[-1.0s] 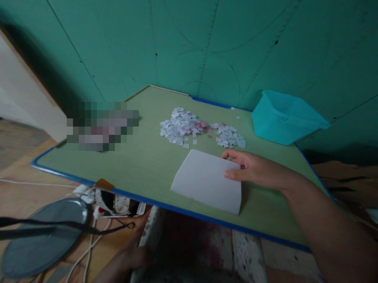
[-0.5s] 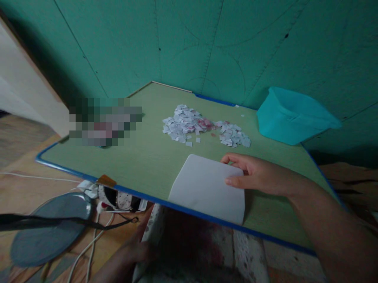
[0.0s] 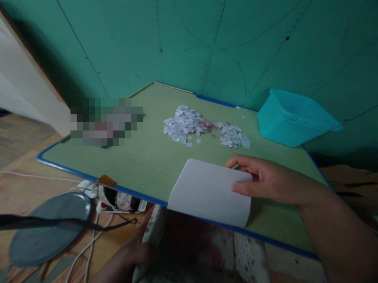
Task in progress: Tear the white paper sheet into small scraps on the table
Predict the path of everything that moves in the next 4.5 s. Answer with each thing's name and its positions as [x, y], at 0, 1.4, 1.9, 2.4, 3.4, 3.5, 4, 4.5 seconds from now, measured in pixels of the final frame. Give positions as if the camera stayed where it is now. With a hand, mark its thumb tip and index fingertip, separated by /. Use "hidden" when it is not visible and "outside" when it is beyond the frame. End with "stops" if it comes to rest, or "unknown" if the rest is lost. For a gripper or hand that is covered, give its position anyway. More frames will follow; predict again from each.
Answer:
white paper sheet: [211, 193] [222, 158] [232, 147] [230, 143] [210, 177] [211, 179] [210, 184] [211, 190]
right hand: [233, 189]/[226, 178] [239, 147]/[234, 138] [246, 144]/[241, 136] [247, 143]/[241, 134] [225, 170]/[220, 162] [226, 172]/[220, 163] [225, 176]/[219, 168] [229, 185]/[225, 179]

